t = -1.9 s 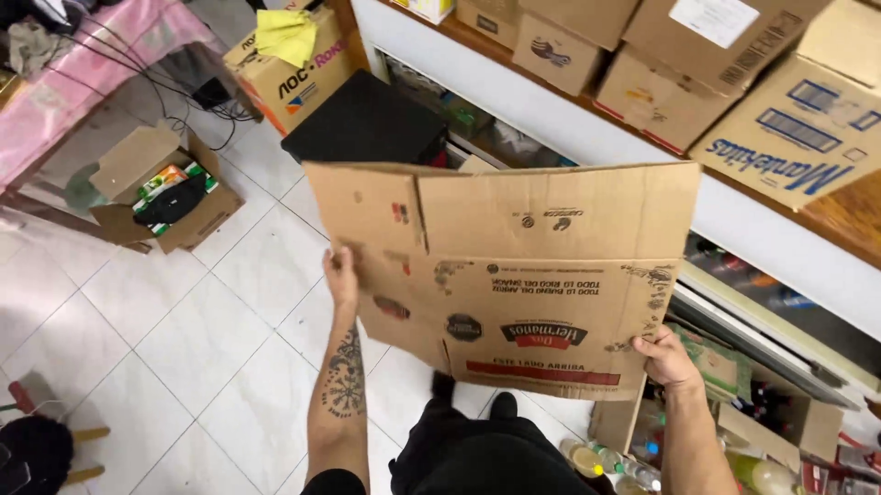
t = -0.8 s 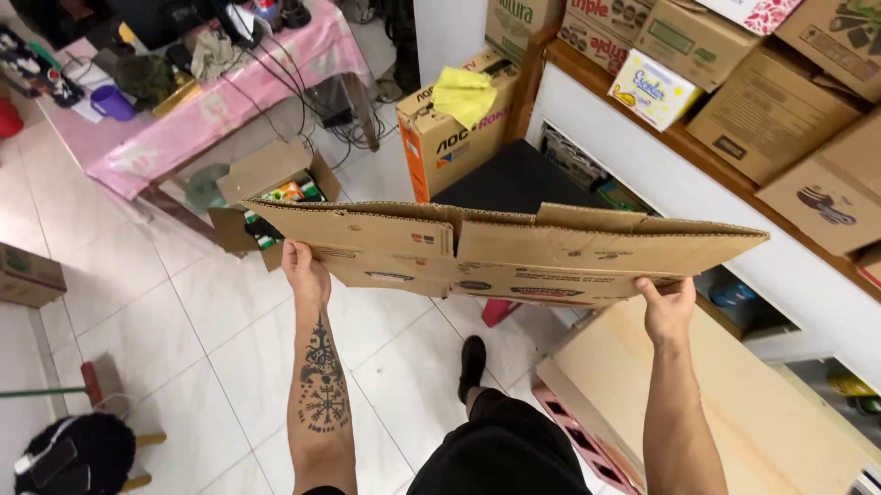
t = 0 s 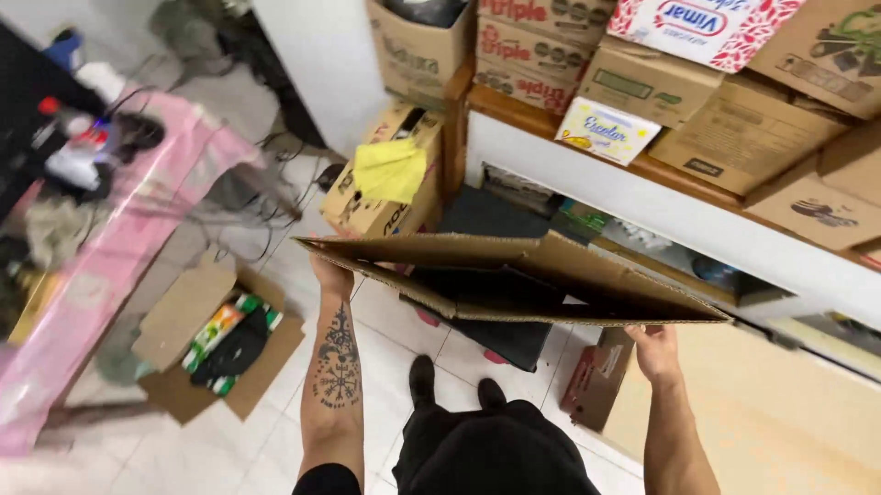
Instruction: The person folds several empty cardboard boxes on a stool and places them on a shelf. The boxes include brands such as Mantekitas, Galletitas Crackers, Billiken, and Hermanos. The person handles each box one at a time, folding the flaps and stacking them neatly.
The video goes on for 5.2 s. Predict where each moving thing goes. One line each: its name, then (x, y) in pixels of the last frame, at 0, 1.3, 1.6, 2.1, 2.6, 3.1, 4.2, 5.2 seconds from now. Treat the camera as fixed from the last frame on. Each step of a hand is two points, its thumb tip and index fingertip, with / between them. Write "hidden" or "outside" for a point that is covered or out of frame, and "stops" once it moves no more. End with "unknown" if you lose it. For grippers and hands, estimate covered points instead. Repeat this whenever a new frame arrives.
brown Dos Hermanos cardboard box: (507, 279) (523, 229) (498, 221) (500, 226) (520, 239) (524, 251) (524, 254) (516, 255)
left hand: (310, 229)/(337, 233) (434, 150)/(456, 123) (429, 146)/(455, 123) (432, 152)/(459, 120) (469, 154)/(472, 113) (503, 180)/(477, 148) (511, 223)/(499, 206) (532, 238)/(529, 200)
right hand: (621, 322)/(635, 300) (587, 334)/(609, 328) (570, 343)/(586, 343) (600, 290)/(565, 296) (572, 274)/(600, 263) (547, 235)/(597, 240) (626, 243)/(625, 252) (579, 252)/(598, 260)

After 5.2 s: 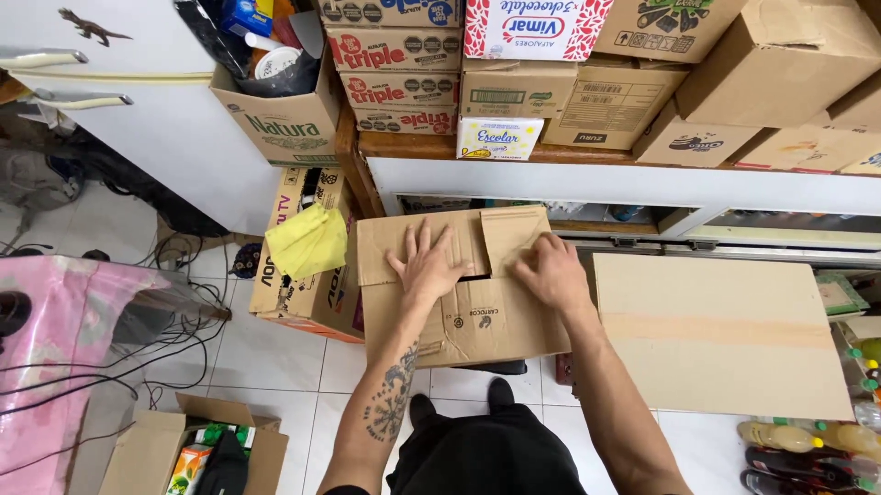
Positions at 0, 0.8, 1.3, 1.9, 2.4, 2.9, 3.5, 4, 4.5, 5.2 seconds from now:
brown Dos Hermanos cardboard box: (461, 286) (467, 287) (463, 282) (445, 263) (435, 291) (452, 297) (448, 299) (446, 307) (441, 302) (446, 296)
left hand: (468, 265)/(451, 229) (386, 268)/(363, 256) (377, 261)/(352, 240) (300, 305)/(327, 301) (320, 319)/(344, 312) (348, 340)/(362, 329) (360, 277)/(365, 252) (373, 245)/(362, 235) (377, 219)/(362, 203) (378, 234)/(374, 217)
right hand: (516, 262)/(534, 260) (531, 265)/(554, 241) (556, 267)/(569, 243) (600, 279)/(555, 275) (536, 328)/(539, 279) (517, 369)/(529, 331) (536, 369)/(547, 362) (533, 387)/(545, 384) (518, 408)/(538, 391) (489, 325)/(506, 295)

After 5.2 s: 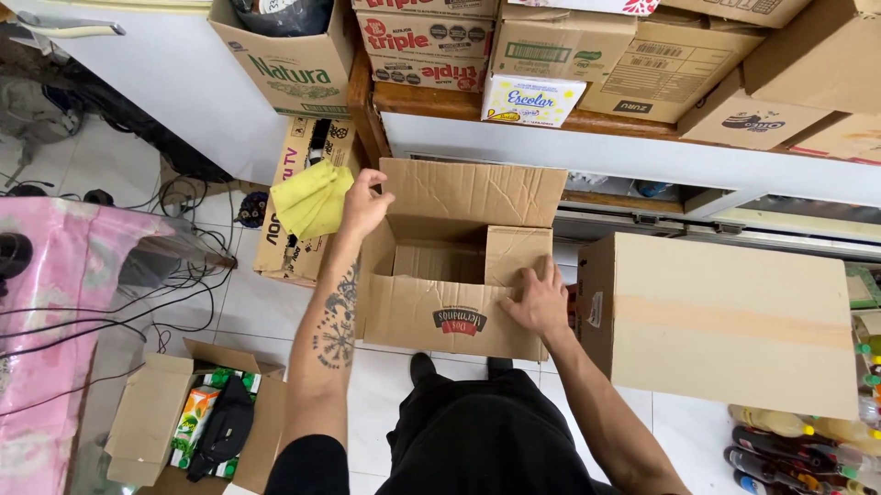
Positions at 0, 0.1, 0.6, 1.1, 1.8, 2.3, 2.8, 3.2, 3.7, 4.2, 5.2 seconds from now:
brown Dos Hermanos cardboard box: (458, 268) (464, 270) (466, 285) (467, 279) (470, 286) (469, 287) (470, 288) (465, 288) (464, 285) (469, 287) (555, 306)
left hand: (391, 198)/(387, 179) (393, 186)/(387, 180) (451, 235)/(432, 229) (414, 203)/(416, 217) (414, 248)/(417, 248) (420, 264)/(418, 272) (423, 269)/(425, 274) (419, 270)/(417, 284) (418, 275)/(418, 290) (400, 284)/(371, 273) (462, 306)/(444, 275)
right hand: (501, 302)/(521, 272) (491, 286)/(521, 268) (478, 275)/(520, 254) (499, 263)/(526, 256) (549, 254)/(552, 250) (554, 256)/(556, 252) (558, 255)/(560, 251) (525, 264)/(546, 255) (484, 279)/(519, 262) (525, 280)/(546, 293) (645, 306)/(644, 312)

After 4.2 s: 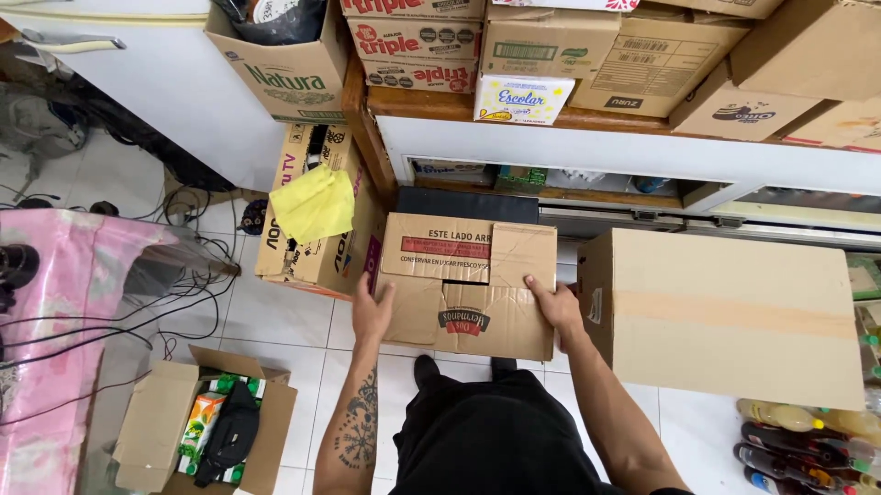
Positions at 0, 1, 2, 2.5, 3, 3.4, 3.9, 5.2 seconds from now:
brown Dos Hermanos cardboard box: (465, 286) (514, 281) (730, 410) (828, 419) outside outside outside outside
left hand: (396, 284)/(368, 275) (457, 305)/(439, 274) (806, 430)/(799, 380) outside outside outside outside outside
right hand: (520, 278)/(542, 291) (639, 300)/(639, 307) outside outside outside outside outside outside

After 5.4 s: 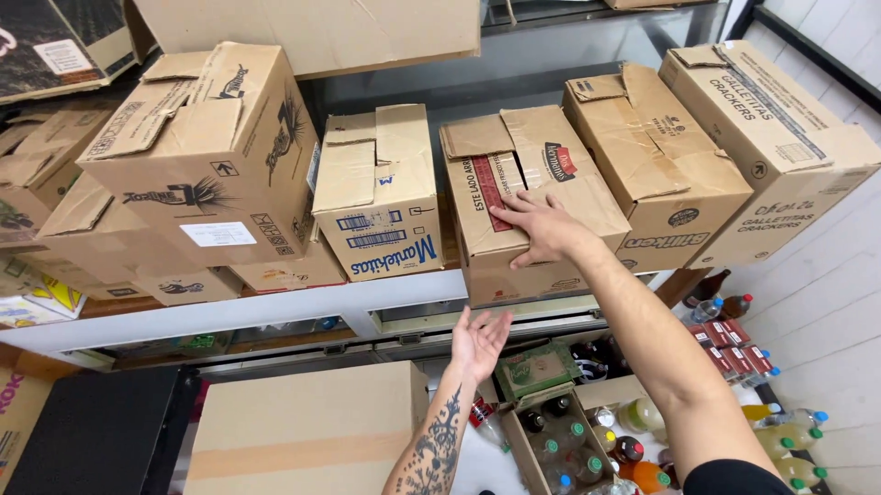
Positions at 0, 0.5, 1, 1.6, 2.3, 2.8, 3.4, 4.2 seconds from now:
brown Dos Hermanos cardboard box: (531, 201) (521, 186) (513, 209) stops
left hand: (467, 306)/(488, 313) (470, 372)/(491, 376) (456, 421)/(471, 426) (348, 471)/(360, 468) outside outside outside outside
right hand: (513, 272)/(491, 211) (494, 249)/(476, 191) (499, 301)/(500, 295) outside outside outside outside outside

